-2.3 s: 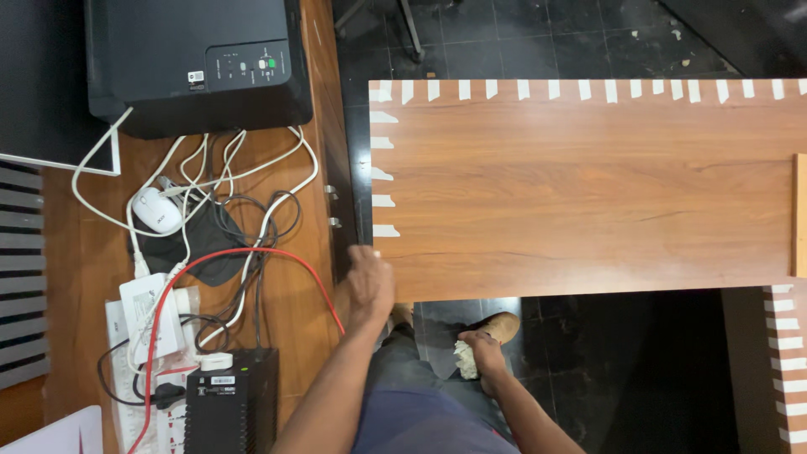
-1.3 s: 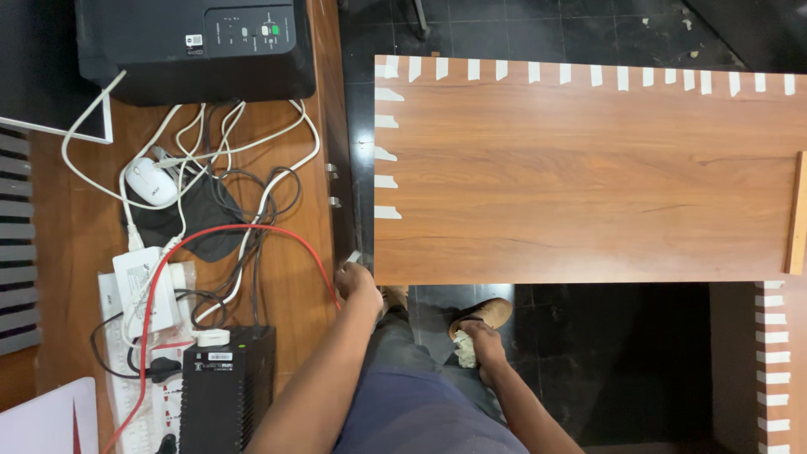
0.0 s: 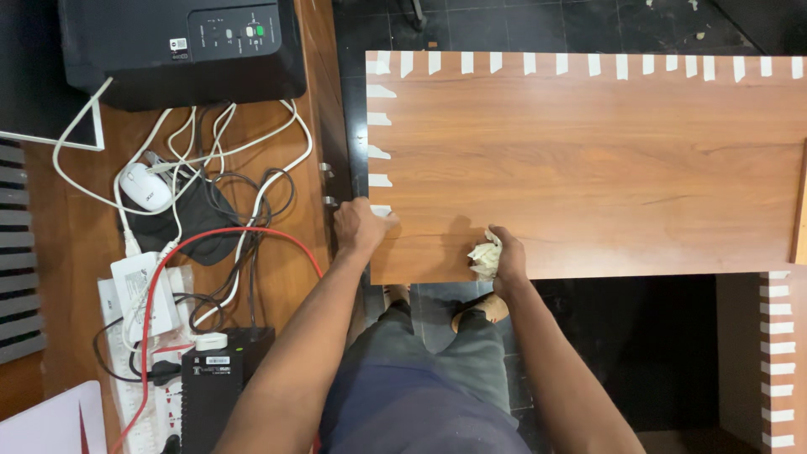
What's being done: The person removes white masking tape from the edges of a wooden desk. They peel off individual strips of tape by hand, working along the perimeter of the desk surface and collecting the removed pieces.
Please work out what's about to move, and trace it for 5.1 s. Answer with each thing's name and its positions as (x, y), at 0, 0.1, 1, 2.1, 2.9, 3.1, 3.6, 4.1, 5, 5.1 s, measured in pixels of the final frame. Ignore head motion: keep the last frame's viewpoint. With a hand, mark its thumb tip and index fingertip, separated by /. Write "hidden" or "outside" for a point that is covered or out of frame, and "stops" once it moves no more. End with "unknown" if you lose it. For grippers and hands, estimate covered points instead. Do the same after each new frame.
white masking tape strip: (381, 211) (381, 210) (366, 212) (355, 205) hidden hidden hidden hidden hidden hidden
white masking tape strip: (380, 180) (380, 180) (380, 180) (380, 180) (380, 180) (380, 180) (376, 178) (378, 177) (352, 181) (355, 183)
left hand: (393, 216)/(371, 209) (386, 213)/(370, 210) (363, 213)/(358, 213) (357, 207)/(352, 214) (391, 183)/(369, 164) (393, 181)/(378, 167) (388, 182)/(371, 175) (379, 177)/(369, 171) (337, 185)/(346, 189) (335, 185)/(356, 183)
right hand: (495, 228)/(483, 240) (501, 226)/(488, 239) (501, 221)/(489, 238) (496, 224)/(482, 231) (492, 226)/(475, 232) (493, 224)/(478, 229) (486, 225)/(470, 231) (484, 224)/(471, 228) (484, 222)/(462, 234) (484, 222)/(463, 234)

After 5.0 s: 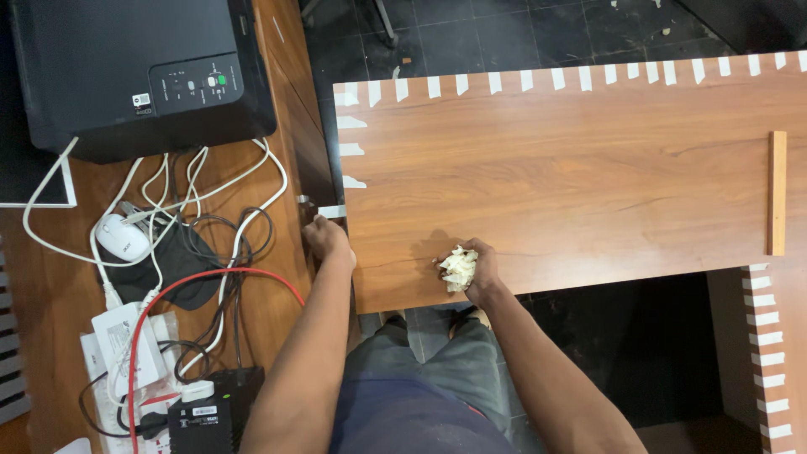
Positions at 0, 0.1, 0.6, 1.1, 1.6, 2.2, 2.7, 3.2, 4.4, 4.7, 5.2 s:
crumpled wad of masking tape: (458, 269) (458, 268) (456, 268) (448, 277) (453, 279) (456, 274) (456, 274) (456, 273) (453, 272) (453, 274) (443, 276)
white masking tape strip: (332, 211) (335, 212) (342, 225) (370, 211) hidden hidden hidden hidden hidden hidden hidden
white masking tape strip: (353, 183) (353, 183) (353, 183) (353, 183) (353, 183) (350, 180) hidden hidden (333, 183) (333, 194) (424, 225)
left hand: (317, 217)/(326, 219) (315, 216)/(337, 212) (336, 219)/(335, 224) (354, 225)/(347, 220) (370, 197)/(350, 190) (362, 183)/(345, 182) (364, 183)/(356, 181) (359, 183)/(349, 179) (333, 186)/(335, 193) (323, 202)/(325, 206) (400, 210)/(373, 186)
right hand: (464, 244)/(443, 258) (463, 243)/(443, 257) (462, 243)/(443, 256) (452, 254)/(439, 232) (460, 254)/(445, 263) (466, 248)/(449, 257) (464, 248)/(446, 260) (463, 248)/(445, 259) (461, 247)/(446, 255) (462, 248)/(444, 258) (449, 255)/(433, 221)

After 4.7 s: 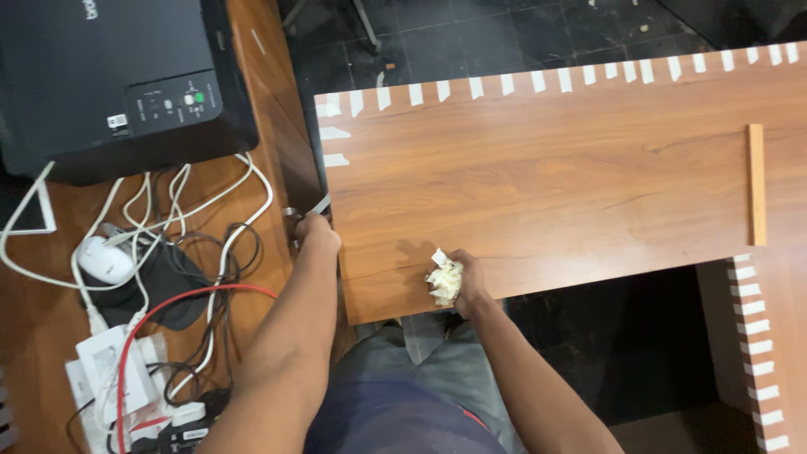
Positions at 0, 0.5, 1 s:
crumpled wad of masking tape: (444, 280) (433, 283) (458, 240)
white masking tape strip: (322, 204) (411, 234) hidden
left hand: (312, 212)/(313, 216) (387, 219)/(359, 197) (379, 205)/(372, 204)
right hand: (452, 253)/(434, 264) (438, 262)/(420, 228) (457, 207)/(448, 226)

